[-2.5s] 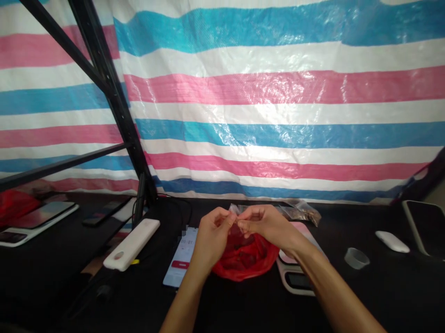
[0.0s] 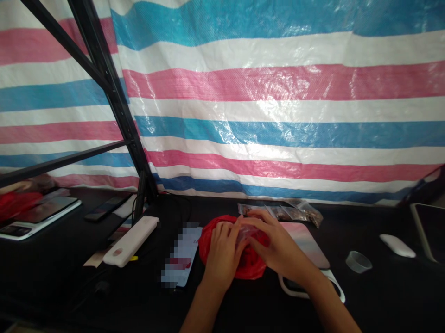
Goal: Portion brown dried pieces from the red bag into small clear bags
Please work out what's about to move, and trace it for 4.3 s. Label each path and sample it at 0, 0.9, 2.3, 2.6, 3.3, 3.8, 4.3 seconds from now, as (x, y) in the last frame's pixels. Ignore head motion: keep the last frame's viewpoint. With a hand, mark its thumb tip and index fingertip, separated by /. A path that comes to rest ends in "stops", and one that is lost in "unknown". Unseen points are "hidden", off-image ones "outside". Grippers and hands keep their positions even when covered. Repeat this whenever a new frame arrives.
small clear zip bag: (244, 235) hidden (339, 236) stops
small clear zip bag: (312, 216) (308, 213) (242, 238) (241, 236) (251, 244) (242, 230) (248, 232)
left hand: (243, 238)/(243, 217) (234, 235)/(243, 227) (249, 242)/(241, 253) (245, 237)/(240, 249) (248, 237)/(248, 249) (227, 227)/(231, 236) (243, 244)/(235, 223)
right hand: (252, 233)/(237, 223) (316, 219)/(308, 217) (241, 233)/(239, 243) (247, 235)/(244, 242) (252, 238)/(254, 247) (252, 226)/(252, 217) (249, 229)/(249, 217)

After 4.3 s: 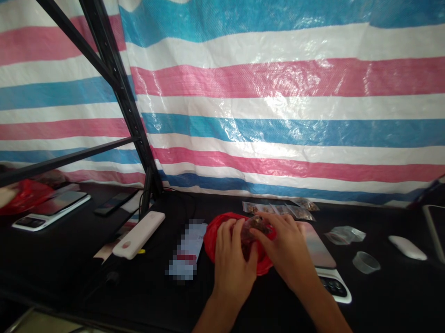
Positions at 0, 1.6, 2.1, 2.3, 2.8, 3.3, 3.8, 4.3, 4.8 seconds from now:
small clear zip bag: (254, 228) (337, 216) (331, 223) (330, 224) (334, 224) (340, 225) stops
small clear zip bag: (301, 214) (301, 214) (301, 214) (301, 214) (301, 211) (253, 220) (247, 220) (250, 230) (253, 228)
left hand: (249, 241)/(241, 220) (239, 234)/(240, 218) (237, 235)/(239, 221) (234, 236)/(237, 222) (229, 239)/(236, 226) (256, 232)/(256, 238) (241, 228)/(249, 239) (255, 242)/(260, 252) (243, 235)/(246, 243)
right hand: (255, 226)/(255, 214) (354, 218)/(352, 213) (341, 222)/(333, 222) (338, 220)/(329, 219) (308, 206)/(302, 214) (273, 235)/(260, 217) (269, 238)/(256, 218) (260, 239)/(258, 238) (272, 223)/(261, 220)

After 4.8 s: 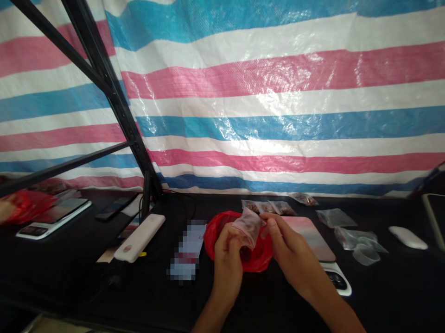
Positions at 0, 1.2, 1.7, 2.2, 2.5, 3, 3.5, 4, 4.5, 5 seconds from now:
small clear zip bag: (249, 227) (246, 227) (247, 221) (344, 222) (340, 221) stops
small clear zip bag: (304, 199) (304, 199) (304, 199) (304, 199) (304, 199) (304, 199) (304, 199) (300, 198) (288, 189) (231, 217)
small brown dried piece: hidden hidden hidden (286, 228) (286, 228) (286, 227) (252, 223) hidden hidden hidden
left hand: (240, 233)/(244, 242) (245, 238)/(242, 214) (241, 232)/(235, 210) (237, 231)/(236, 215) (235, 231)/(236, 217) (228, 230)/(229, 217) (227, 231)/(229, 217) (224, 236)/(230, 224) (232, 236)/(241, 233) (237, 224)/(242, 225)
right hand: (268, 221)/(259, 218) (259, 226)/(254, 225) (267, 220)/(266, 218) (366, 220)/(362, 215) (308, 216)/(304, 213) (289, 223)/(287, 225) (257, 224)/(248, 223) (299, 198)/(299, 199) (299, 186)/(301, 190) (239, 224)/(237, 225)

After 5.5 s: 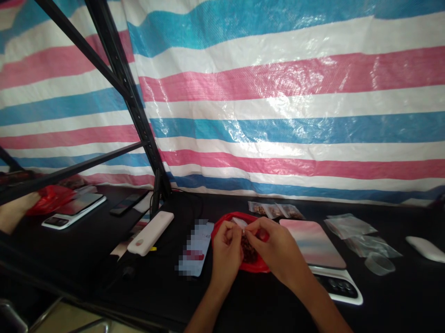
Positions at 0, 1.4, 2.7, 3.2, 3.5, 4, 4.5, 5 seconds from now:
small clear zip bag: (241, 228) (254, 227) (351, 217) (340, 207) stops
small clear zip bag: (292, 212) (292, 212) (292, 212) (291, 209) (287, 205) (241, 220) (246, 222) (252, 227)
left hand: (243, 223)/(238, 235) (253, 239)/(243, 215) (238, 233)/(238, 217) (235, 235)/(240, 220) (236, 235)/(242, 225) (248, 233)/(246, 230) (248, 230)/(249, 241) (249, 231)/(253, 242)
right hand: (247, 229)/(246, 235) (255, 225)/(248, 216) (372, 217)/(372, 211) (280, 212)/(277, 214) (293, 202)/(289, 200) (245, 233)/(243, 226) (249, 235)/(247, 219) (260, 223)/(264, 208)

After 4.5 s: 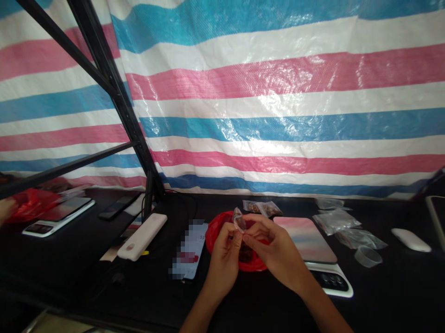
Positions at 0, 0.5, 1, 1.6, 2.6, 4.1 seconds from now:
small clear zip bag: (239, 221) (245, 225) (246, 222) (244, 225) (250, 218) (339, 222)
left hand: (242, 230)/(242, 240) (243, 231)/(247, 241) (232, 224)/(237, 224) (246, 235)/(236, 215) (242, 233)/(241, 215) (236, 236)/(243, 229)
right hand: (243, 234)/(241, 219) (253, 221)/(257, 206) (253, 219)/(253, 208) (253, 223)/(245, 214) (259, 219)/(253, 212) (268, 211)/(264, 211)

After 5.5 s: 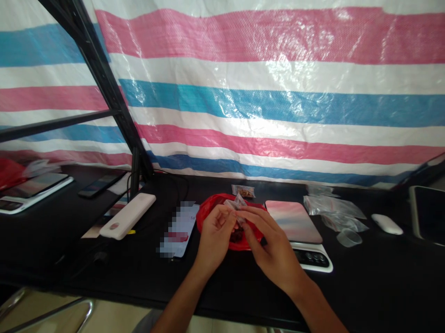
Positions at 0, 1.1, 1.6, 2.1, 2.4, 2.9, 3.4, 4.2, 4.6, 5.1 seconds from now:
small clear zip bag: (237, 204) (241, 212) (238, 204) (240, 206) (238, 204) (236, 202) (237, 201) (237, 197) (238, 198) (325, 191)
left hand: (240, 210)/(235, 217) (244, 221)/(246, 229) (231, 205)/(233, 210) (229, 211)/(222, 195) (239, 218)/(232, 197) (238, 216)/(230, 193) (237, 213)/(231, 190) (238, 211)/(229, 191) (234, 211)/(229, 192) (242, 224)/(244, 206)
right hand: (245, 226)/(234, 212) (253, 218)/(252, 227) (253, 214)/(251, 198) (250, 217)/(247, 197) (248, 220)/(242, 201) (249, 222)/(241, 202) (252, 222)/(240, 203) (249, 221)/(240, 198) (249, 220)/(241, 197) (327, 201)/(332, 186)

